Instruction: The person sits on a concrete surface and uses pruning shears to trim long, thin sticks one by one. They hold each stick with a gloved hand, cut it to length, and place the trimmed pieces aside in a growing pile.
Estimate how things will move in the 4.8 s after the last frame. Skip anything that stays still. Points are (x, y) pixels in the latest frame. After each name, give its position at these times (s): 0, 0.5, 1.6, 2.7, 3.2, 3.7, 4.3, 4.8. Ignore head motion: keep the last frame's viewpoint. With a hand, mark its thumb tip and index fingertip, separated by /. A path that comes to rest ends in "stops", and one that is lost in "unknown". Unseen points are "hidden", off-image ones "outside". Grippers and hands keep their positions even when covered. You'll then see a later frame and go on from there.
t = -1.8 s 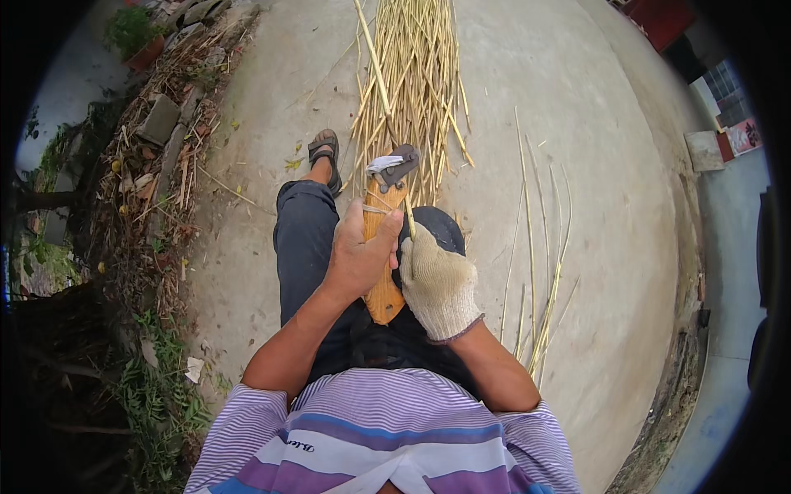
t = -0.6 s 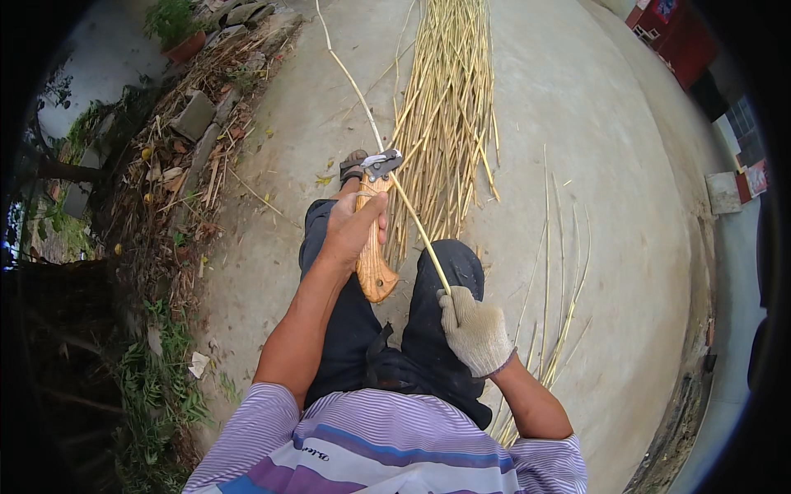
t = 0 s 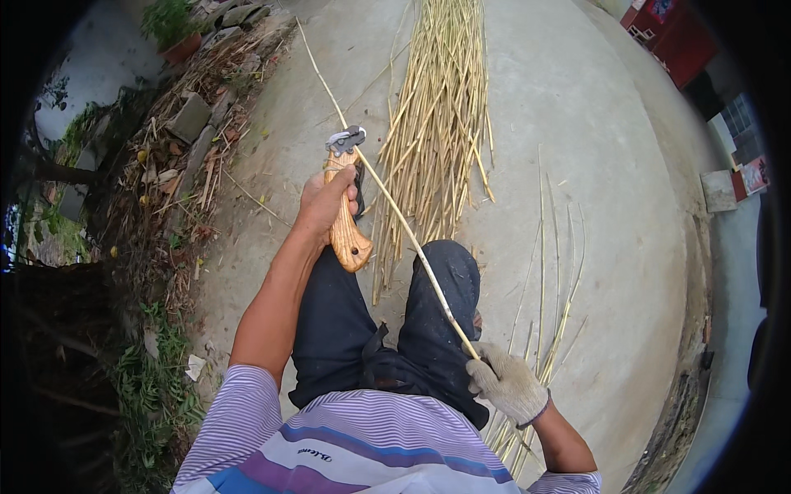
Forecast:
wooden-handled cutting tool: (344, 201) (317, 201) (238, 156) (370, 210) (378, 203) (388, 202) stops
thin pale bamboo stick: (384, 193) (363, 210) (428, 268) (507, 430) hidden hidden hidden hidden
left hand: (354, 168)/(354, 177) (321, 167)/(323, 174) (242, 122)/(245, 122) (386, 185)/(384, 194) (391, 180)/(390, 188) (403, 186)/(396, 196) stops
right hand: (473, 363)/(471, 354) (449, 349)/(454, 344) (506, 410)/(508, 402) outside (500, 310)/(502, 308) (443, 265)/(444, 259) (433, 265)/(433, 263) (473, 265)/(469, 265)

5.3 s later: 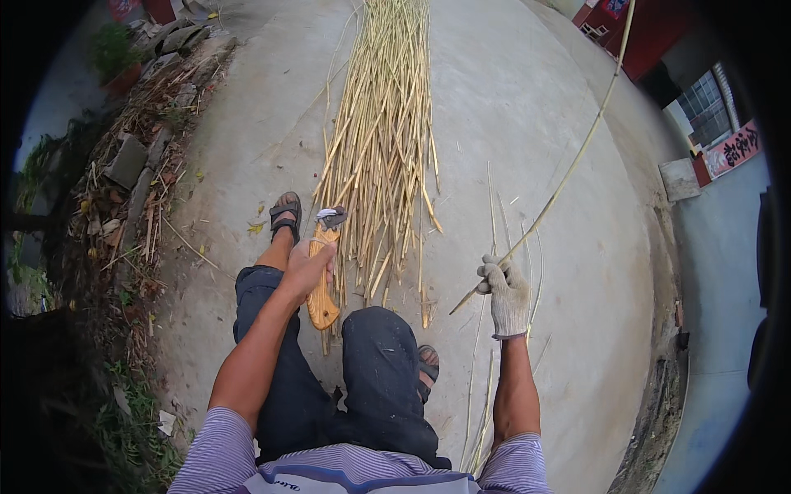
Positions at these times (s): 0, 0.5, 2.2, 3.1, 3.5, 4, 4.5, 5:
wooden-handled cutting tool: (323, 266) (349, 374) (345, 409) (337, 415) (335, 427) (337, 423) (346, 406) (332, 424)
thin pale bamboo stick: (571, 167) (587, 262) (425, 325) (427, 331) (474, 307) (487, 305) (434, 330) (487, 303)
left hand: (336, 242)/(329, 251) (365, 387)/(349, 361) (360, 422)/(344, 405) (355, 423)/(343, 415) (352, 423)/(340, 429) (354, 423)/(340, 425) (361, 410)/(348, 408) (348, 424)/(332, 426)
right hand: (491, 265)/(486, 260) (561, 265)/(548, 253) (397, 357)/(399, 360) (405, 346)/(405, 347) (466, 302)/(457, 299) (476, 303)/(470, 303) (415, 341)/(414, 344) (470, 305)/(464, 302)

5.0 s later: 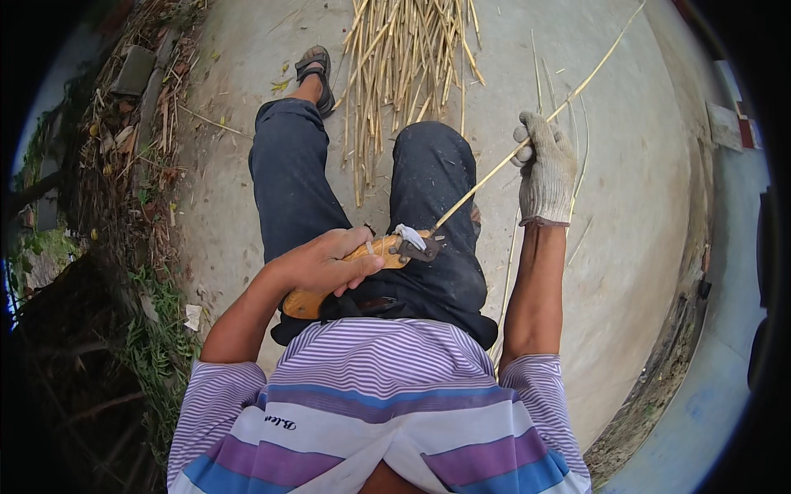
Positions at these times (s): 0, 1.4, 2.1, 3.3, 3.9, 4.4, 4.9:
wooden-handled cutting tool: (365, 261) (379, 262) (409, 167) (296, 64) (377, 135) (244, 72) (192, 79)
thin pale bamboo stick: (548, 120) (549, 132) (497, 84) (374, 88) (409, 77) (335, 85) (335, 131)
left hand: (385, 257)/(364, 265) (393, 271)/(370, 256) (433, 169)/(410, 173) (290, 31)/(294, 40) (390, 92)/(390, 105) (244, 31)/(251, 44) (186, 47)/(192, 47)
right hand: (529, 117)/(521, 119) (573, 105)/(547, 104) (507, 142)/(498, 128) (503, 295)/(500, 273) (463, 171)/(448, 183) (504, 287)/(500, 284) (536, 320)/(535, 312)

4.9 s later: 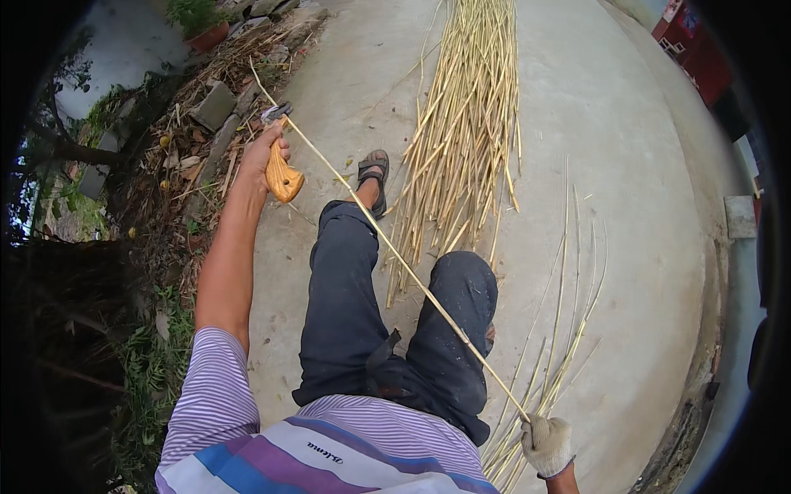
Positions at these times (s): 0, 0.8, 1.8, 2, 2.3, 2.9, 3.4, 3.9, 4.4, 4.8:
wooden-handled cutting tool: (278, 156) (402, 231) (365, 189) (378, 193) (390, 205) (415, 218) (421, 218) (416, 218) (412, 217) (405, 215)
thin pale bamboo stick: (387, 242) (459, 239) (551, 393) (526, 450) hidden hidden hidden hidden hidden hidden
long thicker bamboo stick: hidden hidden hidden hidden hidden hidden (510, 172) (560, 173) (603, 202) (611, 226)
left hand: (280, 124)/(284, 125) (409, 190)/(409, 198) (379, 161)/(378, 169) (397, 165)/(395, 175) (407, 177)/(404, 188) (429, 197)/(424, 208) (437, 198)/(430, 210) (430, 199)/(426, 208) (422, 197)/(420, 205) (416, 196)/(413, 203)
right hand: (525, 427)/(525, 420) (478, 305)/(474, 306) (543, 437)/(543, 439) outside outside (488, 265)/(495, 267) (507, 210)/(503, 216) (554, 323)/(549, 324) (590, 412)/(592, 413) (598, 448)/(600, 450)

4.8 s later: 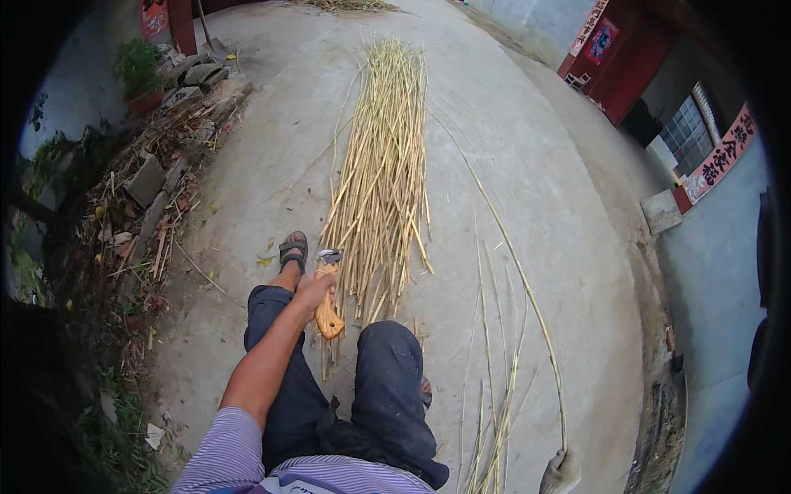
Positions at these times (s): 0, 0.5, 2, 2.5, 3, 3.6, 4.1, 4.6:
wooden-handled cutting tool: (326, 294) (328, 294) (325, 311) (346, 323) (344, 329) (337, 361) (350, 401) (348, 430)
long thicker bamboo stick: (519, 269) (563, 263) (438, 288) (475, 291) (558, 264) (512, 332) (490, 319) (433, 304)
left hand: (334, 275)/(332, 282) (336, 274)/(335, 281) (339, 293)/(334, 298) (360, 305)/(355, 309) (359, 308)/(354, 317) (354, 344)/(346, 348) (371, 392)/(361, 393) (369, 429)/(361, 432)
right hand: (562, 454)/(566, 454) (600, 484)/(600, 489) (431, 432)/(434, 435) (480, 440)/(473, 444) (535, 433)/(526, 438) (502, 397)/(492, 388) (490, 305)/(477, 303) (447, 263)/(433, 263)

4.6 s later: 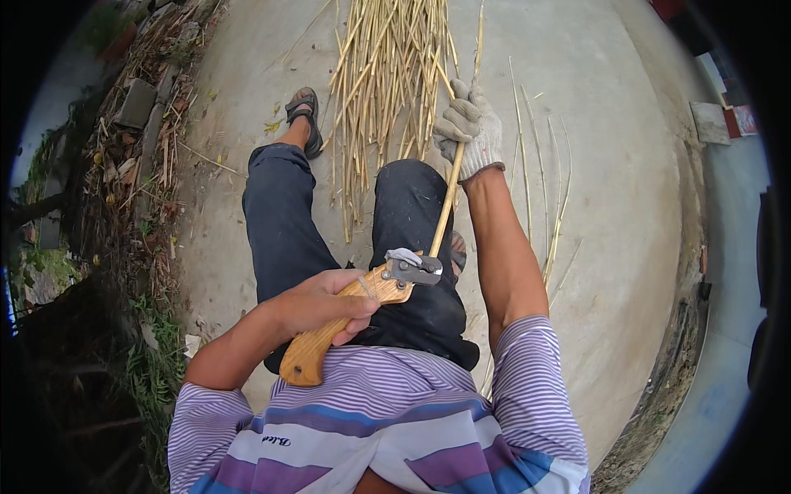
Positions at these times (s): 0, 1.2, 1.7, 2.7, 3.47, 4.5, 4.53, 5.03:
wooden-handled cutting tool: (352, 306) (341, 283) (327, 213) (339, 48) (324, 78) (394, 101) (407, 113) (356, 56)
long thicker bamboo stick: (463, 138) (430, 157) (401, 157) (417, 110) (401, 118) (438, 109) (449, 116) (417, 114)
left hand: (378, 304)/(371, 307) (366, 289)/(356, 284) (355, 215)/(344, 213) (357, 21)/(354, 29) (341, 50)/(338, 59) (412, 72)/(407, 85) (424, 84)/(418, 96) (376, 31)/(374, 43)
right hand: (478, 89)/(459, 85) (450, 105)/(438, 105) (431, 63)/(416, 72) (508, 358)/(509, 351) (502, 368)/(503, 362) (488, 334)/(485, 328) (486, 311)/(480, 307) (486, 358)/(480, 354)

